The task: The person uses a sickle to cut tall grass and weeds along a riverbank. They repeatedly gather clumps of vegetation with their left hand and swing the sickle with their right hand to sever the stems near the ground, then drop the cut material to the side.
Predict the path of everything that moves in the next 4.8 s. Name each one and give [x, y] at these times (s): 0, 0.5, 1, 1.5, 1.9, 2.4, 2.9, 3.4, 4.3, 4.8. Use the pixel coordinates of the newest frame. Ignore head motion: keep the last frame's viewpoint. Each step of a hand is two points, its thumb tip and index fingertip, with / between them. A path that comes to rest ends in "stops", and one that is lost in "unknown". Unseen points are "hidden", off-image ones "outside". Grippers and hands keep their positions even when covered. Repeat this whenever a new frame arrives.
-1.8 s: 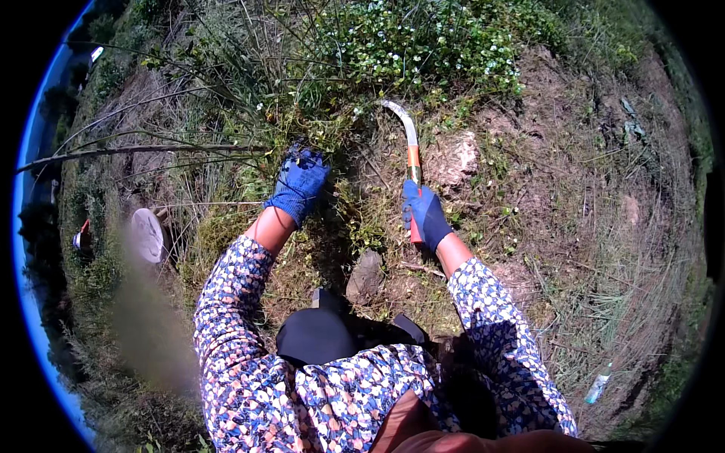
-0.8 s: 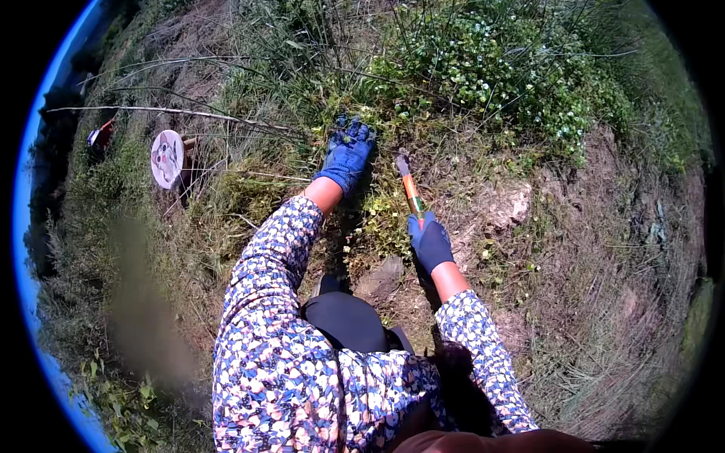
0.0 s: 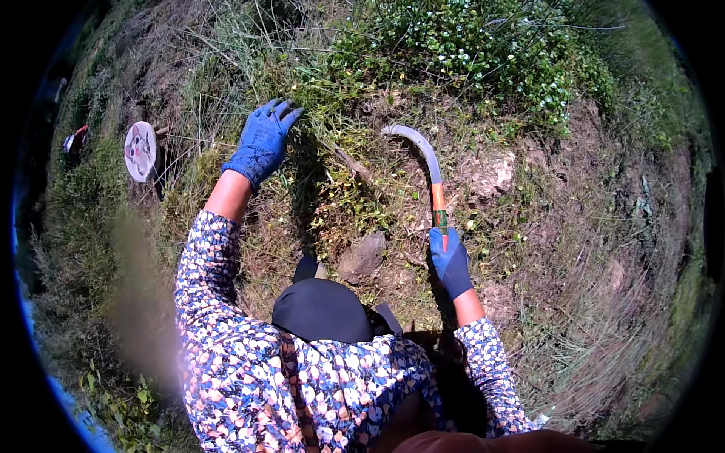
sickle with orange handle: [437, 188] [474, 204] [462, 282] [412, 213] [445, 238] [409, 225] [447, 230] [403, 243] [377, 137] [370, 112]
left hand: [290, 129]/[306, 106] [377, 197]/[359, 152] [349, 197]/[347, 196] [338, 200]/[337, 197] [310, 194]/[299, 162] [321, 232]/[316, 223] [254, 171]/[250, 164] [291, 222]/[294, 217] [363, 134]/[370, 111] [335, 93]/[340, 89]
right hand: [434, 235]/[439, 236] [458, 257]/[463, 257] [472, 317]/[483, 314] [432, 256]/[443, 253] [453, 281]/[460, 279] [428, 268]/[440, 264] [457, 281]/[470, 283] [434, 278]/[452, 283] [376, 173]/[386, 178] [370, 150]/[383, 157]

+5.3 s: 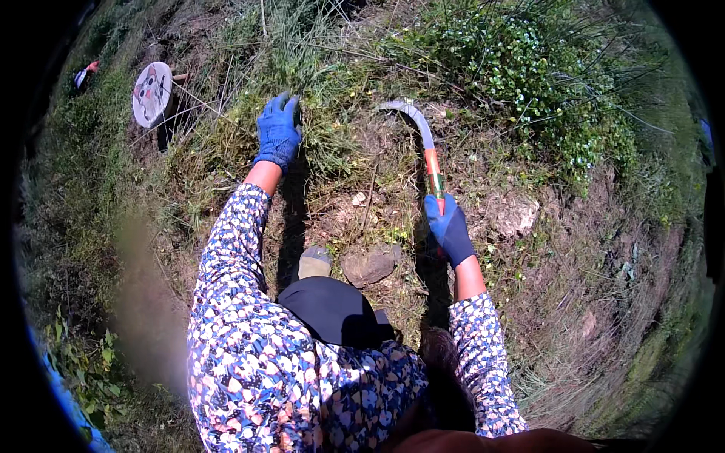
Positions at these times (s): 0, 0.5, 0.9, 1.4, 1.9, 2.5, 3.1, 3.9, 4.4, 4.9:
sickle with orange handle: [431, 153] [413, 222] [376, 206] [447, 242] [361, 188] [567, 217] [584, 258] [597, 247] [540, 178] [578, 187]
left hand: [297, 120]/[296, 97] [334, 188]/[337, 158] [323, 183]/[318, 184] [256, 123]/[253, 95] [287, 185]/[286, 184] [320, 146]/[324, 112] [337, 182]/[331, 142] [326, 141]/[327, 138] [390, 77]/[387, 69] [505, 126]/[502, 120]
right hand: [423, 200]/[431, 206] [419, 271]/[428, 270] [394, 251]/[404, 252] [455, 289]/[463, 288] [369, 229]/[379, 236] [560, 276]/[565, 277] [586, 296]/[591, 300] [586, 293]/[583, 301] [528, 192]/[520, 204] [566, 218]/[558, 223]

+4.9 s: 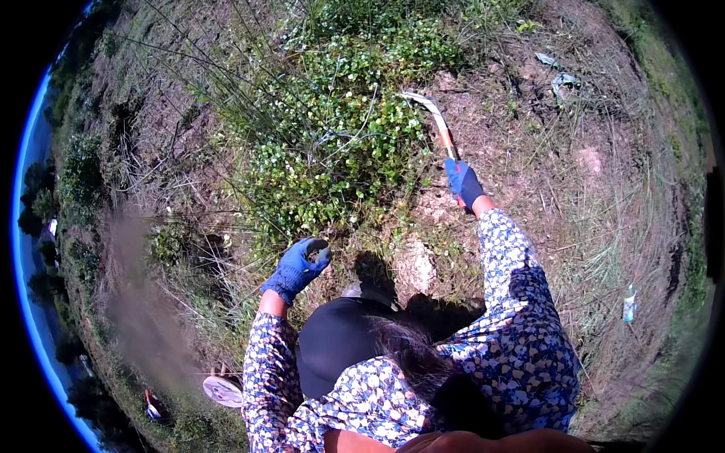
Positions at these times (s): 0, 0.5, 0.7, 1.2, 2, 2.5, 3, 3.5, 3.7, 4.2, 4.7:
sickle with orange handle: [444, 134] [485, 149] [491, 159] [486, 161] [472, 157] [476, 203] [419, 164] [462, 171] [453, 210] [425, 162] [390, 223]
left hand: [342, 253]/[339, 242] [399, 207]/[397, 199] [411, 215]/[414, 194] [402, 140]/[409, 113] [395, 225]/[396, 189] [359, 200]/[356, 202] [360, 148]/[361, 140] [392, 210]/[380, 181] [394, 193]/[386, 175] [330, 224]/[329, 223] [320, 207]/[321, 203]
right hand: [467, 168]/[469, 176] [479, 185]/[477, 194] [478, 190]/[477, 197] [463, 190]/[465, 197] [470, 193]/[474, 197] [478, 241]/[484, 243] [439, 199]/[447, 198] [470, 213]/[478, 216] [463, 250]/[473, 251] [435, 200]/[439, 203] [411, 256]/[423, 253]

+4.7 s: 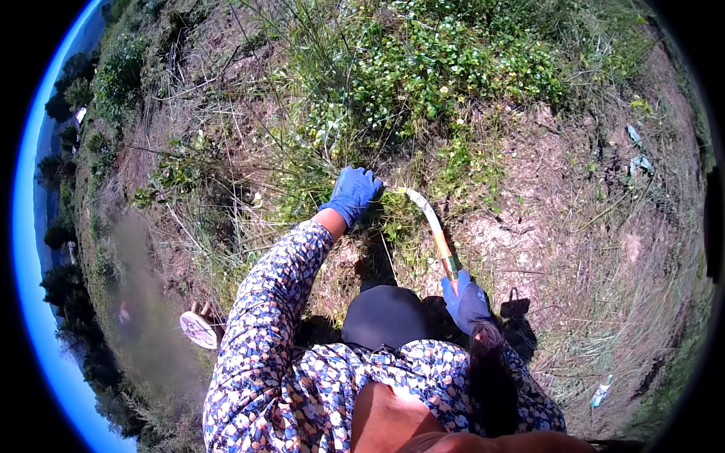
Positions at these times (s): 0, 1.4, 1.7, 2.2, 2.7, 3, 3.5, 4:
sickle with orange handle: [438, 236] [433, 208] [431, 140] [444, 201] [398, 116] [373, 116] [423, 223] [407, 204]
bundle of long grass and weeds: hidden [330, 98] [331, 115] [321, 156] [303, 137] [319, 132] [323, 199] [314, 182]
left hand: [372, 189]/[374, 184] [357, 124]/[358, 116] [357, 125]/[356, 122] [333, 160]/[335, 155] [364, 140]/[374, 123] [337, 124]/[335, 120] [344, 209]/[348, 202] [335, 198]/[343, 173]
right hand: [446, 278]/[458, 278] [433, 244]/[440, 247] [435, 176]/[440, 182] [436, 241]/[445, 242] [424, 150]/[433, 145] [395, 141]/[403, 139] [441, 264]/[452, 262] [425, 245]/[433, 243]

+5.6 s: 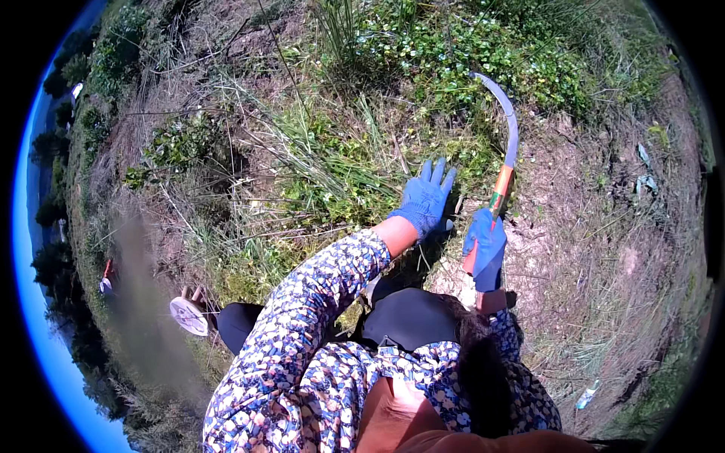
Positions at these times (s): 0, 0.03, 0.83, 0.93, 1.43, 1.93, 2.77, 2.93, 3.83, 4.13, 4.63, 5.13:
sickle with orange handle: [506, 170] [503, 171] [473, 198] [457, 170] [439, 231] [400, 197] [451, 217] [427, 135] [381, 203] [360, 142] [421, 254] [350, 133]
bundle of long grass and weeds: [328, 176] [328, 176] [291, 161] [304, 148] [307, 160] [293, 175] [251, 166] [263, 148] [282, 198] [285, 209] [264, 215] [214, 300]
left hand: [437, 198]/[442, 168] [434, 199]/[441, 172] [287, 181]/[282, 170] [318, 182]/[320, 156] [349, 187]/[341, 188] [347, 217]/[357, 187] [270, 189]/[268, 187] [277, 174]/[280, 162] [319, 196]/[317, 194] [314, 192]/[314, 189] [251, 219]/[253, 213] [286, 244]/[284, 226]
right hand: [487, 214]/[479, 217] [483, 215]/[476, 218] [466, 245]/[470, 247] [455, 213]/[461, 220] [452, 276]/[461, 278] [422, 232]/[433, 230] [465, 258]/[470, 263] [435, 170]/[443, 180] [401, 242]/[414, 240] [378, 170]/[389, 169] [442, 285]/[453, 282] [358, 155]/[375, 161]

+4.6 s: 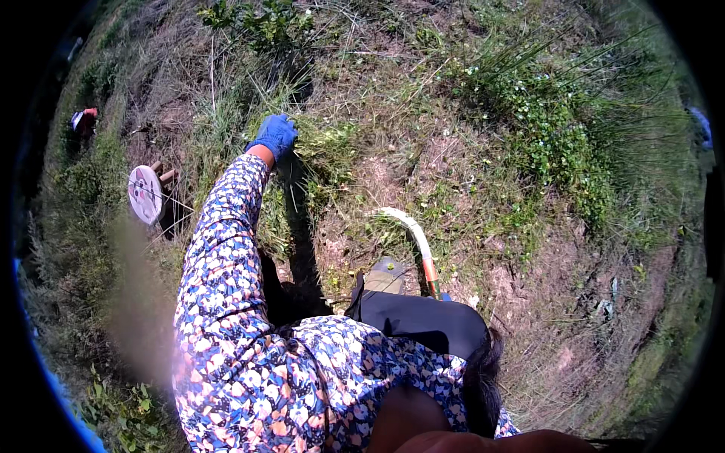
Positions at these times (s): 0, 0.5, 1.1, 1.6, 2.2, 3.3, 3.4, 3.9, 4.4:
sickle with orange handle: [427, 260] [426, 128] [390, 189] [415, 261] [381, 249] [388, 253] [395, 222] [335, 259] [245, 198]
bundle of long grass and weeds: [300, 142] [201, 190] stops
handful of green weeds: hidden hidden [352, 182] [321, 216] [282, 227] [268, 228] [244, 211] hidden hidden
left hand: [287, 137]/[291, 133] [327, 179]/[344, 162] [330, 190]/[331, 185] [293, 209]/[294, 206] [254, 215]/[254, 206] [257, 228]/[258, 228] [233, 213]/[233, 219] [276, 243]/[283, 233] [202, 266]/[176, 267]
right hand: [435, 296]/[441, 298] [422, 149]/[428, 163] [386, 235]/[399, 242] [423, 307]/[436, 303] [398, 287]/[408, 276] [392, 295]/[408, 300] [396, 265]/[408, 274] [354, 285]/[368, 283] [274, 224]/[271, 207]

